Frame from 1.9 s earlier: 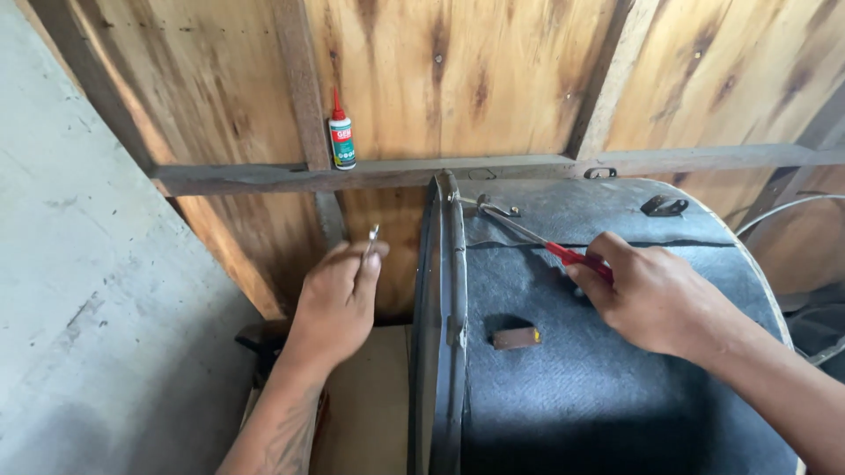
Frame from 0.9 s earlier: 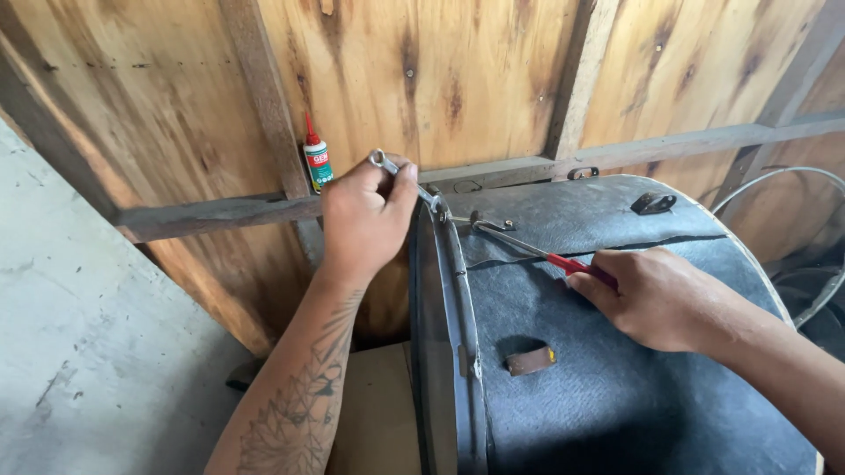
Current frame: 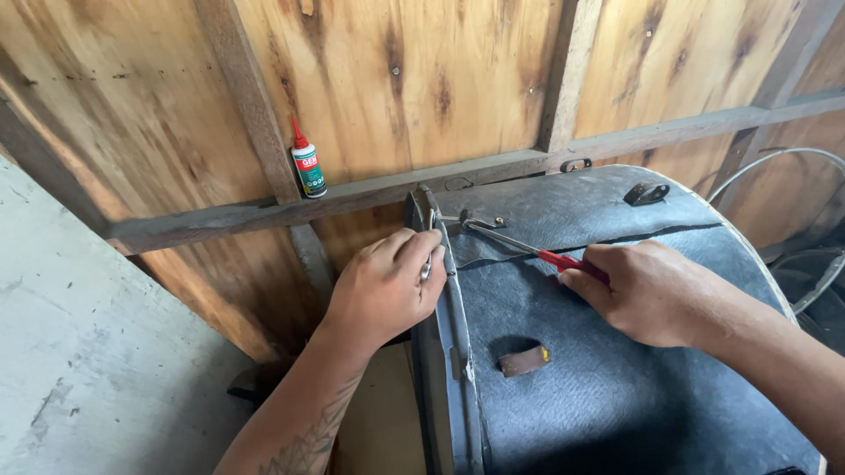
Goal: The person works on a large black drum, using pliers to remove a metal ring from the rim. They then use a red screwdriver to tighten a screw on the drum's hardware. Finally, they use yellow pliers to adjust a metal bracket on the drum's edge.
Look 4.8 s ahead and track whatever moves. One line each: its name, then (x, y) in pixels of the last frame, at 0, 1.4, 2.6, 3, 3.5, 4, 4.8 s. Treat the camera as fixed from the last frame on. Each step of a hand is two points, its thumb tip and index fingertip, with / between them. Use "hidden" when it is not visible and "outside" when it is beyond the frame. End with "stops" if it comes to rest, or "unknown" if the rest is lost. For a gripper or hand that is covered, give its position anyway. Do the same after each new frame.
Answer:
small silver combination wrench: (430, 243) (428, 201) (424, 201) (427, 197) (430, 177) (415, 174) (417, 257)
red-handled screwdriver: (547, 256) (550, 254) (547, 257) (548, 258) (548, 258) (555, 264) (560, 270)
left hand: (434, 247)/(434, 248) (444, 209)/(435, 212) (439, 211)/(430, 221) (442, 206)/(432, 217) (442, 177)/(435, 188) (423, 166)/(418, 194) (427, 268)/(430, 254)
right hand: (563, 277)/(608, 297) (567, 275)/(610, 287) (568, 279)/(583, 275) (563, 273)/(608, 298) (562, 272)/(610, 303) (575, 283)/(605, 309) (586, 298)/(617, 318)

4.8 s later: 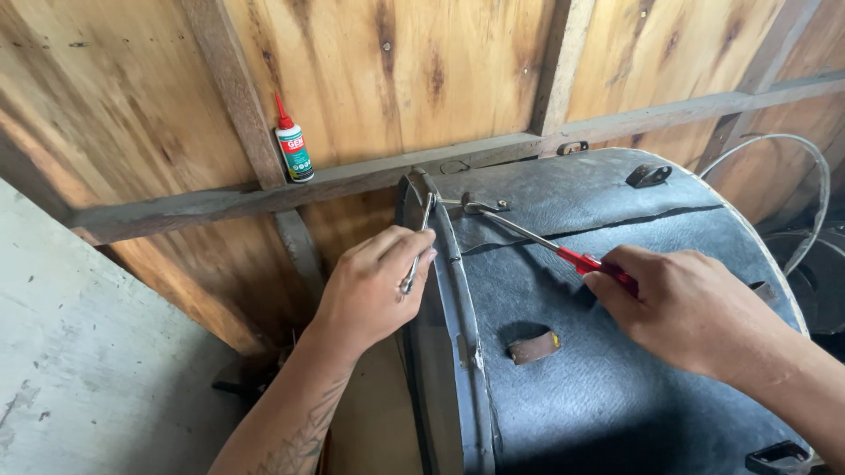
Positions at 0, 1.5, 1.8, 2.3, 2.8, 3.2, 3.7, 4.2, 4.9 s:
small silver combination wrench: (419, 241) (256, 463) (265, 457) (274, 447) (288, 418) (309, 374) outside outside hidden
left hand: (429, 253)/(433, 238) (273, 462)/outside (285, 470)/outside (288, 463)/outside (306, 471)/outside (328, 361)/(345, 356) outside outside outside
right hand: (591, 281)/(621, 301) (394, 354)/(391, 332) (392, 353)/(406, 340) (395, 356)/(403, 338) (404, 350)/(399, 327) (486, 370)/(475, 341) outside outside outside

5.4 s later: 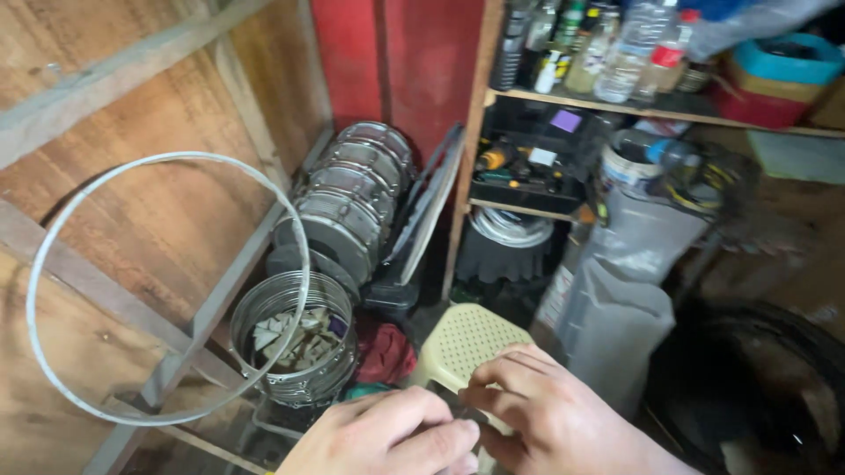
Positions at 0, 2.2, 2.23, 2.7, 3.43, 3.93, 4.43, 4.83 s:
yellow and black pliers: hidden (486, 208) (476, 221) outside outside outside hidden hidden
left hand: (467, 457)/(463, 434) (381, 301)/(380, 302) (383, 311)/(382, 311) (345, 460)/outside unknown
right hand: (465, 428)/(462, 403) (502, 216)/(496, 219) (493, 232)/(487, 236) outside outside outside unknown

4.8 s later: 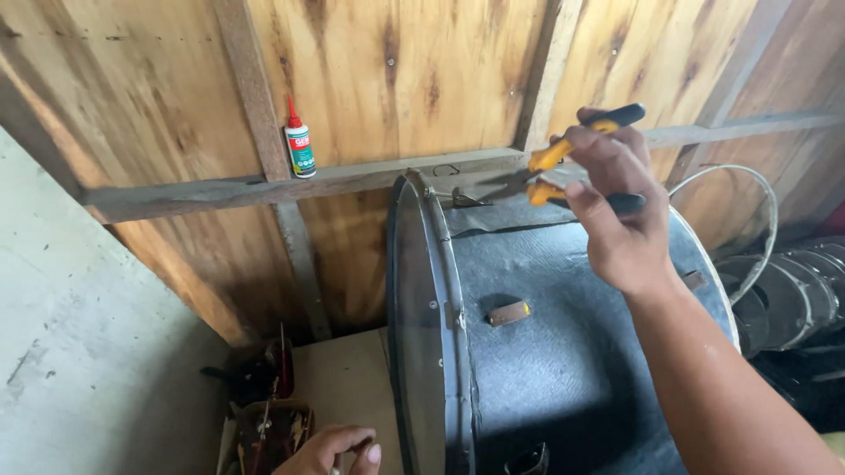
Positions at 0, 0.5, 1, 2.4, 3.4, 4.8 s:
small silver combination wrench: (338, 467) (373, 462) hidden (465, 271) (466, 278) (469, 281)
yellow and black pliers: (548, 175) (515, 218) (495, 224) (497, 228) (494, 224) (476, 233)
left hand: (379, 439)/(372, 426) (406, 438)/(396, 444) (378, 437)/(377, 432) (459, 273)/(482, 245) (466, 277)/(499, 246) (465, 280)/(490, 257)
right hand: (572, 186)/(570, 144) (526, 278)/(519, 212) (502, 288)/(503, 218) (484, 294)/(528, 248) (521, 250)/(524, 252) (489, 259)/(473, 256)

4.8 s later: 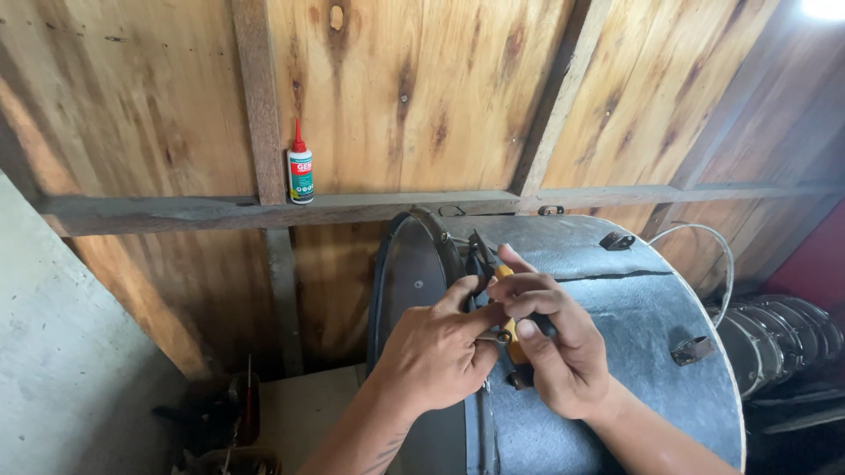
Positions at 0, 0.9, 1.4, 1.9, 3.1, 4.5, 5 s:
small silver combination wrench: (487, 336) (499, 366) (499, 370) (503, 373) (498, 411) (509, 410) (426, 347)
left hand: (484, 336)/(509, 313) (530, 379)/(513, 318) (539, 389)/(512, 336) (525, 391)/(513, 328) (527, 385)/(507, 359) (533, 376)/(522, 342) (532, 372)/(523, 354)
right hand: (532, 326)/(511, 319) (531, 318)/(530, 290) (529, 330)/(511, 289) (555, 395)/(514, 377) (543, 355)/(510, 298) (539, 363)/(532, 323) (525, 379)/(547, 320)

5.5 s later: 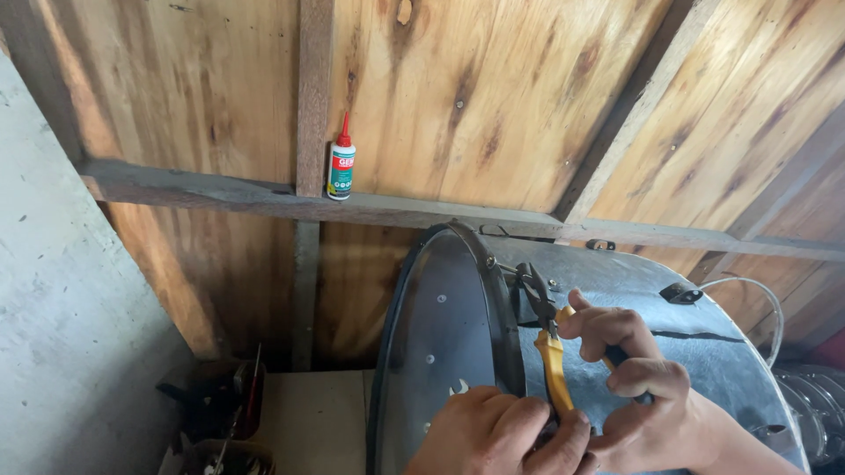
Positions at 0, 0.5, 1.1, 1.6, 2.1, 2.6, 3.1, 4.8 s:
small silver combination wrench: (458, 391) (451, 398) (431, 405) (400, 329) (462, 433) (432, 371) (406, 315) (527, 237)
yellow and black pliers: (553, 331) (546, 339) (549, 336) (546, 343) (545, 347) (542, 342) (543, 342) hidden
left hand: (585, 440)/(578, 419) (593, 452)/(577, 416) (567, 451)/(544, 415) (405, 340)/(409, 329) (599, 453)/(569, 464) (543, 419)/(526, 391) (404, 266)/(417, 301) (528, 224)/(511, 254)
right hand: (576, 445)/(624, 392) (563, 432)/(603, 392) (563, 436)/(604, 376) (548, 431)/(596, 393) (572, 438)/(589, 407) (553, 424)/(593, 406) (534, 417)/(601, 412) unknown

